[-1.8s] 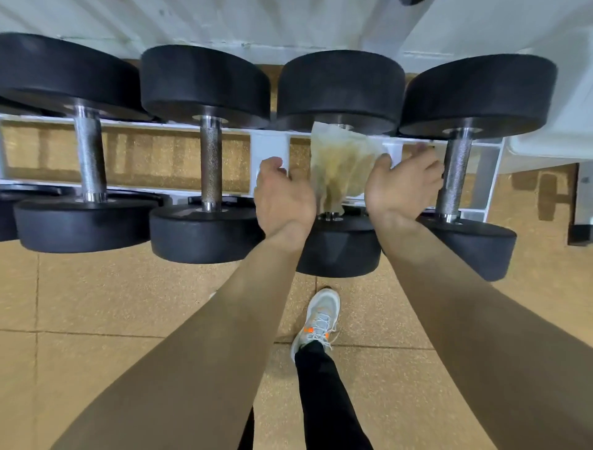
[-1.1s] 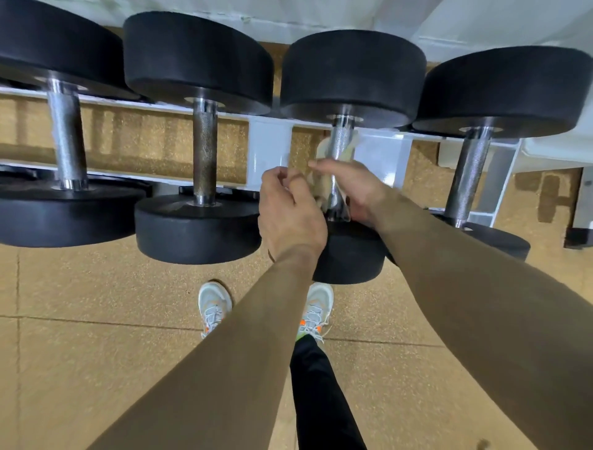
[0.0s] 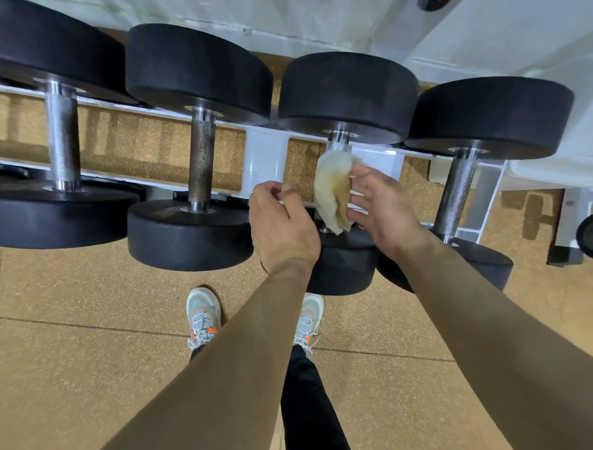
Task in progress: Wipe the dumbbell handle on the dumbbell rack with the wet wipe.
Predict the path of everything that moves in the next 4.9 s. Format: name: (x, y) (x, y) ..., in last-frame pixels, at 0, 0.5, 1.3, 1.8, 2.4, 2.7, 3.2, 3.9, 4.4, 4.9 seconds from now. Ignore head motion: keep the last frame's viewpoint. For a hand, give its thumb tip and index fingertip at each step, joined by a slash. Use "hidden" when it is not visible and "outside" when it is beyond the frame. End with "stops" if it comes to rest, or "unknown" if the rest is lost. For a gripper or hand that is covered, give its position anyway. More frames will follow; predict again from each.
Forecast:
stained white wet wipe: (334, 188) (325, 173) (326, 178) (331, 176) (325, 168) (330, 188) (317, 166) (322, 175) (330, 180) (401, 209)
left hand: (283, 187)/(284, 189) (284, 189)/(289, 189) (282, 188)/(290, 193) (283, 190)/(290, 192) (283, 190)/(291, 193) (284, 189)/(292, 193) (282, 189)/(290, 194) (280, 192)/(285, 194) (280, 190)/(285, 194) (379, 189)/(369, 195)
right hand: (350, 177)/(342, 169) (303, 151)/(303, 157) (297, 155)/(303, 172) (299, 197)/(310, 207) (305, 139)/(305, 148) (303, 201)/(300, 205) (304, 140)/(314, 150) (300, 162)/(309, 172) (299, 191)/(309, 201) (407, 219)/(391, 192)

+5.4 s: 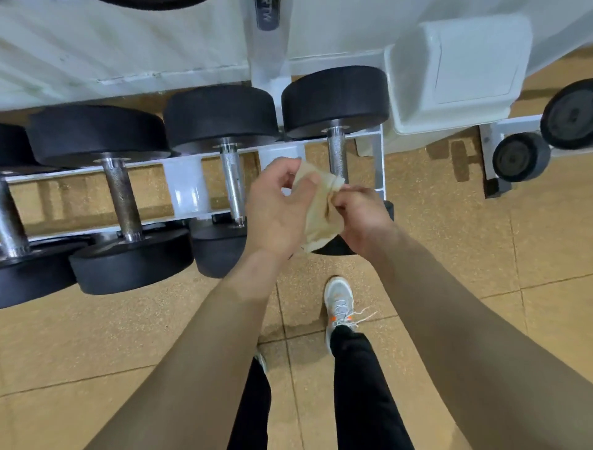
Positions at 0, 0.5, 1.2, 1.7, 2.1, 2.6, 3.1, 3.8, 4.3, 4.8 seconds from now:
stained white wet wipe: (318, 208) (355, 170) (324, 161) (330, 155) (329, 160) (337, 160) (335, 165) (334, 145) (339, 161) (335, 164)
left hand: (310, 173)/(312, 172) (323, 157)/(330, 158) (302, 178)/(305, 180) (309, 174)/(312, 179) stops
right hand: (332, 209)/(319, 198) (363, 163)/(363, 152) (307, 141)/(316, 146) (317, 167)/(320, 169) (309, 138)/(314, 145) (319, 180)/(321, 188) (310, 148)/(317, 152) (312, 157)/(320, 157) (320, 183)/(317, 189) (307, 137)/(317, 146)

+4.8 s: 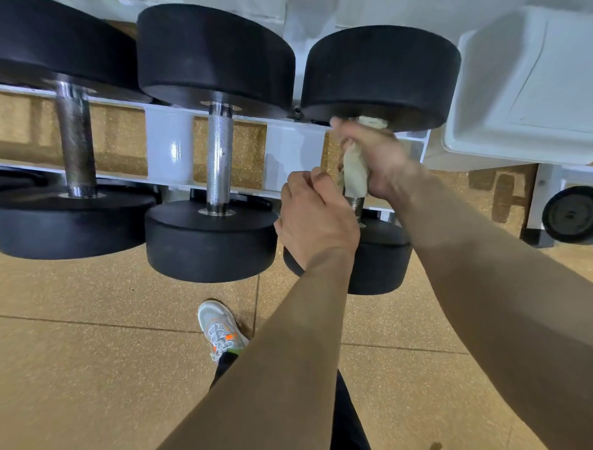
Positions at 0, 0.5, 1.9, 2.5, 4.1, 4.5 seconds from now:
stained white wet wipe: (355, 167) (362, 167) (356, 166) (361, 181) (375, 139) (365, 168)
left hand: (310, 171)/(318, 181) (311, 168)/(322, 182) (339, 121)/(362, 149) (340, 160)/(341, 166) (347, 125)/(362, 143) (345, 160)/(348, 166)
right hand: (328, 120)/(338, 137) (331, 199)/(342, 194) (415, 203)/(406, 195) (414, 203)/(405, 196) (417, 202)/(400, 199) (412, 201)/(395, 199)

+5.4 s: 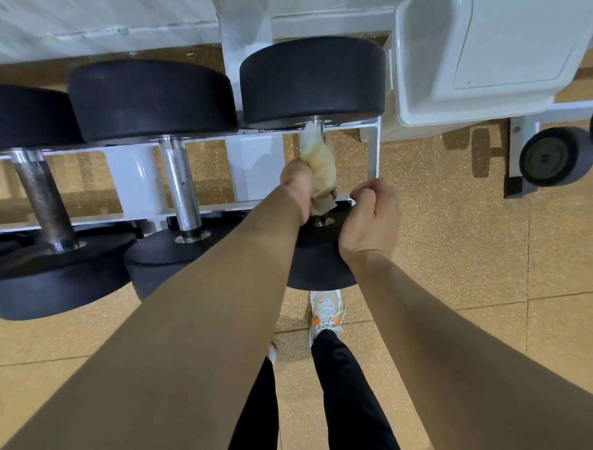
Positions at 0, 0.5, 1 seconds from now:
stained white wet wipe: (320, 169) (324, 164) (321, 206)
left hand: (298, 168)/(319, 174) (304, 153)/(304, 168) (306, 211)/(294, 210)

